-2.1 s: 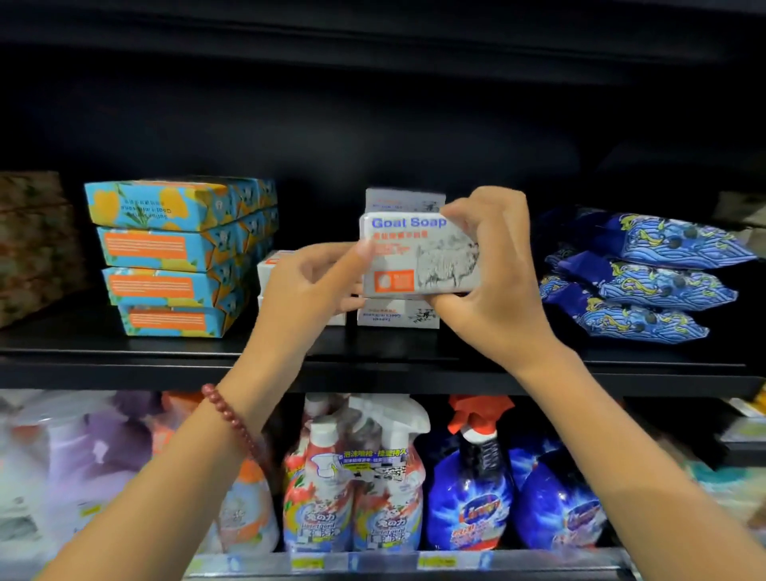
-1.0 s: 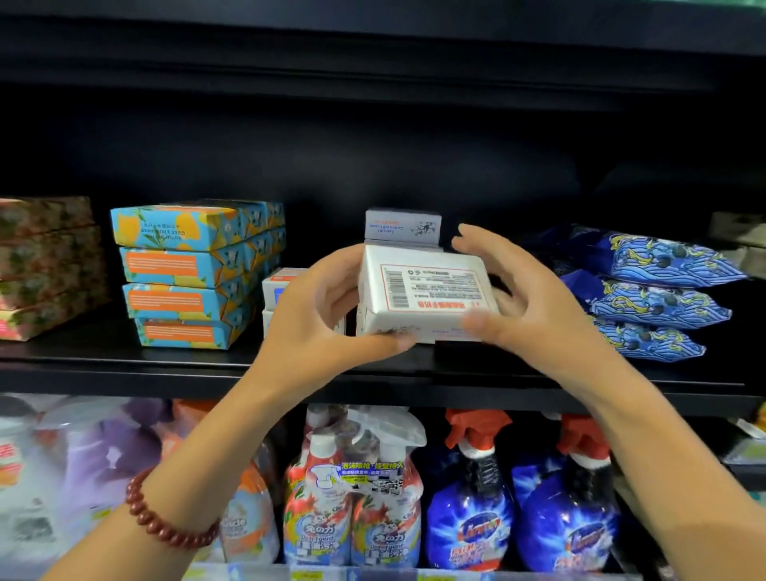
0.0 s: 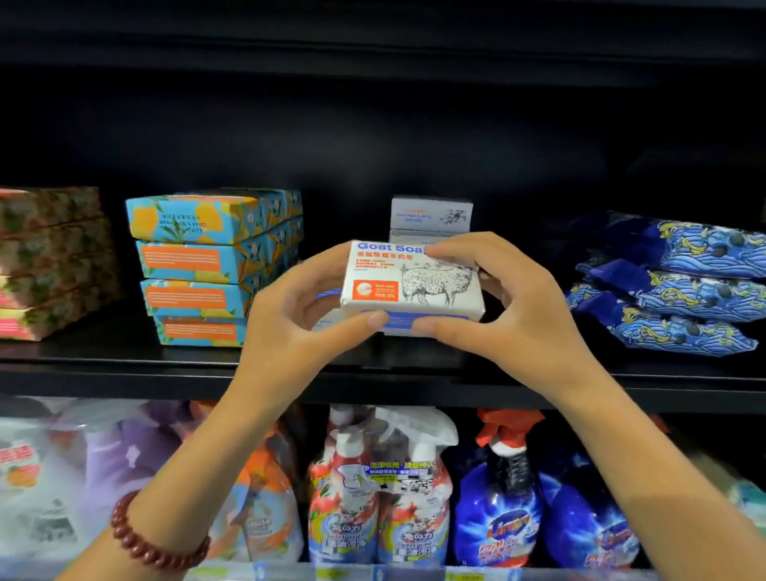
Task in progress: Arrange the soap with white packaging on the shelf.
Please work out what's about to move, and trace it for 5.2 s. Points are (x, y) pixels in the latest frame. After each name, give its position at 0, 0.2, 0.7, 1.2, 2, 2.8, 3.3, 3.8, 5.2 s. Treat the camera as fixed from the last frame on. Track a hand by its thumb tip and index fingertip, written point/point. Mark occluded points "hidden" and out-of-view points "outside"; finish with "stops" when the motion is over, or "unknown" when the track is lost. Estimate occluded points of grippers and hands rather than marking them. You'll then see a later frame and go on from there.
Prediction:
white Goat Soap box: (413, 285) (375, 247) (304, 258) (319, 251) stops
white Goat Soap box: hidden hidden (440, 258) (440, 258) (424, 269) (409, 293) (407, 286) (406, 299) (323, 218)
left hand: (385, 314)/(369, 249) (345, 343)/(335, 327) (348, 369)/(340, 362) (345, 365)/(339, 365) (383, 281)/(378, 287) (383, 295)/(372, 254) (400, 325)/(370, 258) (402, 331)/(389, 267) (351, 362)/(354, 362)
right hand: (412, 323)/(423, 250) (374, 279)/(404, 229) (309, 276)/(337, 248) (331, 257)/(354, 235) (450, 287)/(454, 256) (441, 291)/(446, 269) (413, 320)/(448, 219) (426, 312)/(445, 280) (371, 229)/(386, 193)

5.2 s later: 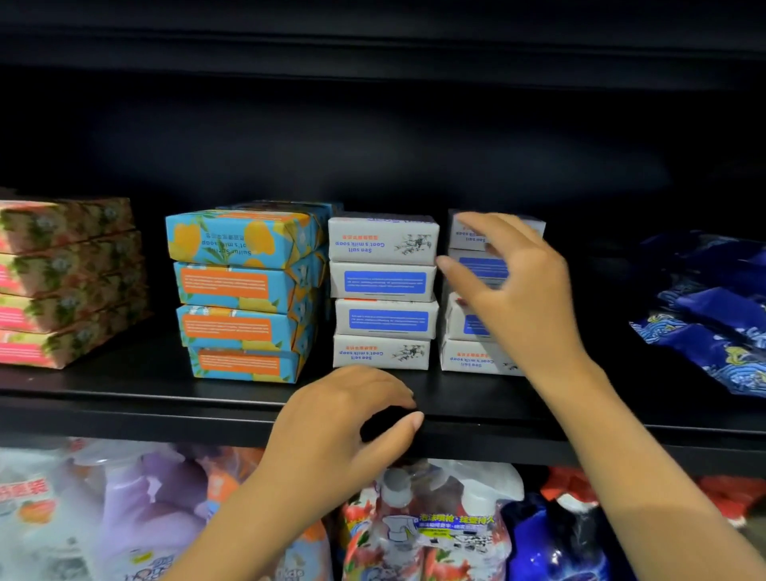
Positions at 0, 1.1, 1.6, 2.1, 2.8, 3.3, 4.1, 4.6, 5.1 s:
white Goat Soap box: (472, 321) (483, 313) (509, 334) (503, 337) (491, 346) (391, 380) (380, 353) (381, 362) (381, 362)
white Goat Soap box: (479, 357) (479, 357) (479, 357) (479, 357) (479, 357) (479, 357) (479, 357) (503, 354) (527, 353)
left hand: (422, 411)/(418, 407) (486, 357)/(464, 307) (496, 379)/(471, 303) (491, 379)/(466, 284) (479, 395)/(457, 302) (350, 419)/(320, 406) (356, 427)/(317, 411) (478, 432)/(446, 393) (485, 399)/(451, 364)
right hand: (442, 252)/(457, 210) (541, 348)/(574, 272) (528, 347)/(552, 309) (530, 353)/(521, 277) (489, 408)/(503, 301) (395, 406)/(411, 326) (376, 357)/(391, 320) (494, 371)/(492, 327) (506, 377)/(519, 305)

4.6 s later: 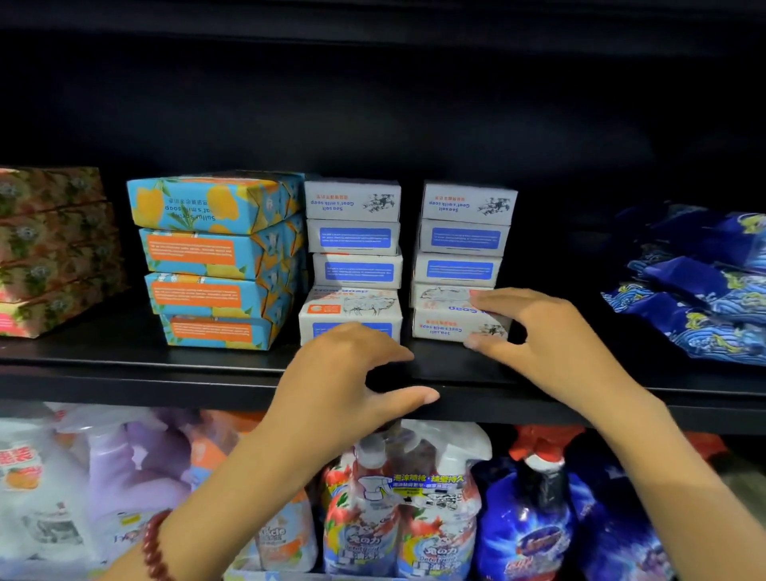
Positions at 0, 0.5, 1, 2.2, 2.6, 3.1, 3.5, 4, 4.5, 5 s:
white Goat Soap box: (461, 315) (481, 312) (490, 313) (499, 299) (487, 314) (446, 289) (336, 283) (333, 287) (344, 281) (344, 281)
left hand: (440, 392)/(414, 357) (444, 358)/(418, 329) (452, 335)/(424, 287) (469, 358)/(436, 258) (457, 346)/(435, 291) (400, 348)/(366, 276) (352, 372)/(346, 370) (349, 371)/(346, 370) (426, 360)/(417, 354) (428, 368)/(420, 363)
right hand: (463, 337)/(463, 296) (473, 343)/(488, 273) (474, 357)/(491, 263) (477, 337)/(509, 270) (487, 339)/(500, 278) (442, 342)/(466, 254) (363, 294)/(379, 244) (359, 286)/(372, 257) (471, 222)/(498, 174) (495, 234)/(495, 202)

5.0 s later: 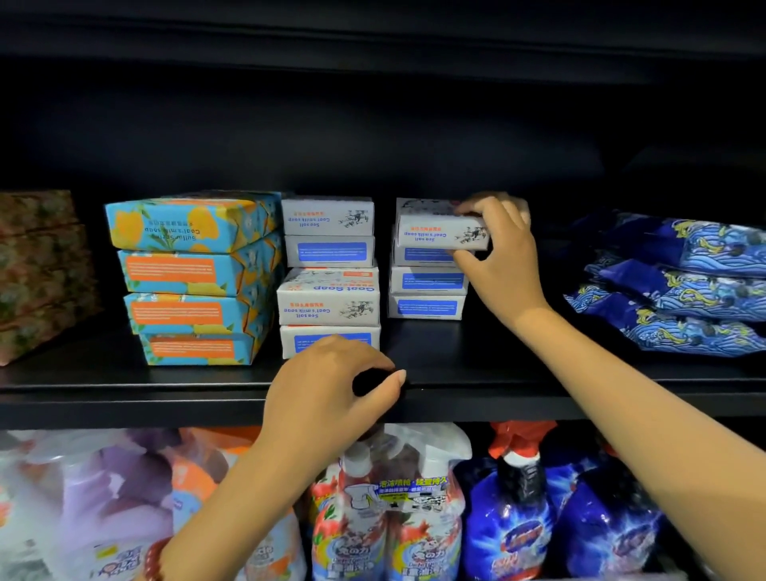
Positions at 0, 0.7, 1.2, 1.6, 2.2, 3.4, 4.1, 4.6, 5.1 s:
white Goat Soap box: (442, 225) (439, 283) (444, 299) (442, 306) (428, 298) (325, 261) stops
white Goat Soap box: (429, 255) (429, 255) (429, 255) (429, 255) (429, 255) (429, 255) (429, 255) (452, 255) (427, 303)
left hand: (406, 372)/(398, 369) (421, 316)/(416, 288) (441, 345)/(399, 271) (443, 359)/(407, 268) (422, 332)/(378, 247) (350, 365)/(344, 374) (393, 368)/(381, 375) (390, 370)/(381, 376) (399, 308)/(412, 312)
right hand: (463, 244)/(461, 215) (441, 319)/(457, 282) (456, 306)/(469, 271) (437, 355)/(448, 250) (443, 309)/(465, 270) (340, 271)/(350, 234) (434, 280)/(446, 233) (470, 271)/(472, 239) (457, 317)/(452, 283)

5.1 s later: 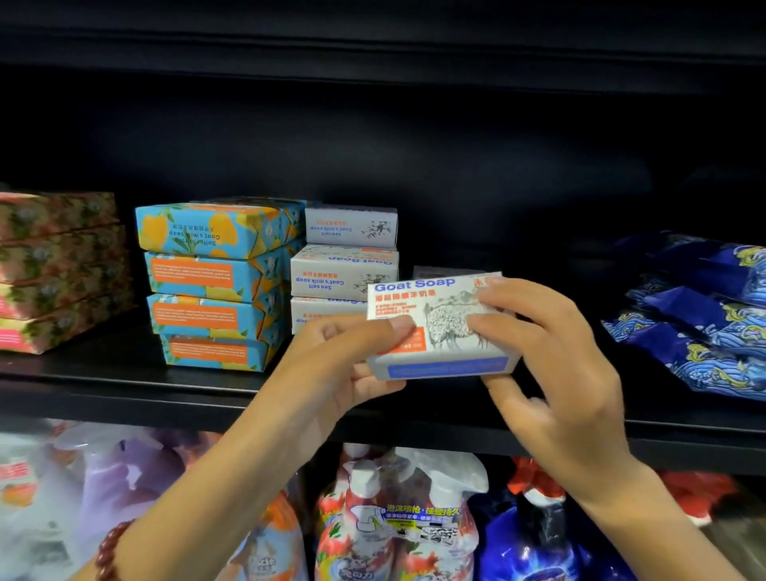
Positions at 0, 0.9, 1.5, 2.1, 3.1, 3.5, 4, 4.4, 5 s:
white Goat Soap box: (440, 326) (433, 328) (454, 329) (452, 338) (350, 236) (342, 234) stops
white Goat Soap box: (443, 272) (443, 272) (443, 272) (443, 272) (443, 272) (443, 272) (443, 272) (455, 292) hidden
left hand: (410, 328)/(426, 332) (414, 380)/(398, 295) (419, 377)/(398, 281) (430, 385)/(407, 284) (389, 394)/(380, 389) (389, 394)/(380, 390) (407, 398)/(400, 398) (432, 403)/(426, 399) (452, 324)/(449, 336)
right hand: (477, 340)/(471, 304) (444, 384)/(459, 280) (443, 369)/(473, 309) (452, 404)/(475, 276) (357, 239)/(386, 212) (370, 241)/(388, 224) (453, 307)/(464, 271) (478, 313)/(470, 281) (480, 348)/(482, 323)

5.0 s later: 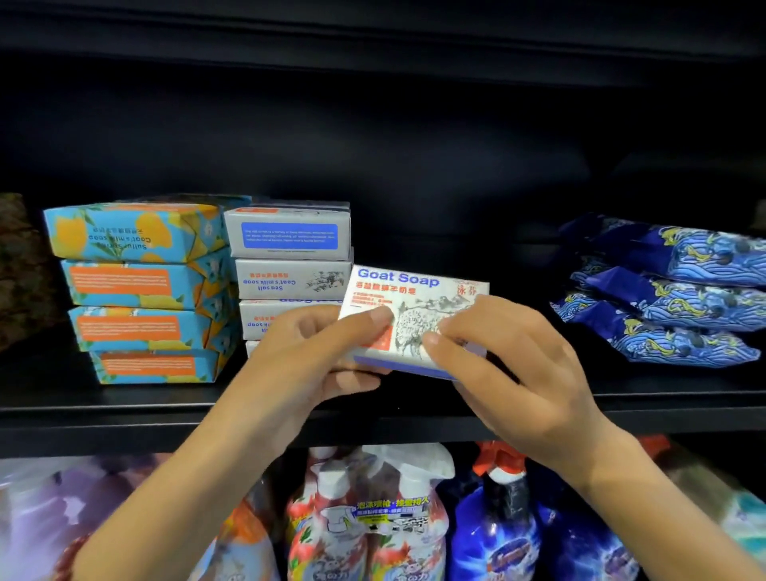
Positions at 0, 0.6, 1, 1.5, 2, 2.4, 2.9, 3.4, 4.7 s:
white Goat Soap box: (413, 321) (409, 312) (402, 316) (394, 323) (318, 361) (298, 397) (286, 392) (284, 380) (225, 369)
white Goat Soap box: (399, 311) (399, 311) (399, 311) (399, 311) (399, 311) (399, 311) (399, 311) (399, 311) (433, 332)
left hand: (408, 318)/(407, 329) (383, 367)/(349, 255) (397, 381)/(363, 287) (387, 356)/(356, 276) (321, 396)/(302, 320) (312, 407)/(289, 355) (302, 411)/(287, 367) (302, 390)/(285, 353) (438, 346)/(416, 304)
right hand: (438, 339)/(439, 314) (447, 316)/(452, 289) (418, 371)/(443, 269) (423, 343)/(447, 299) (399, 392)/(405, 332) (393, 421)/(394, 373) (392, 420)/(392, 371) (404, 380)/(402, 352) (417, 379)/(432, 274)

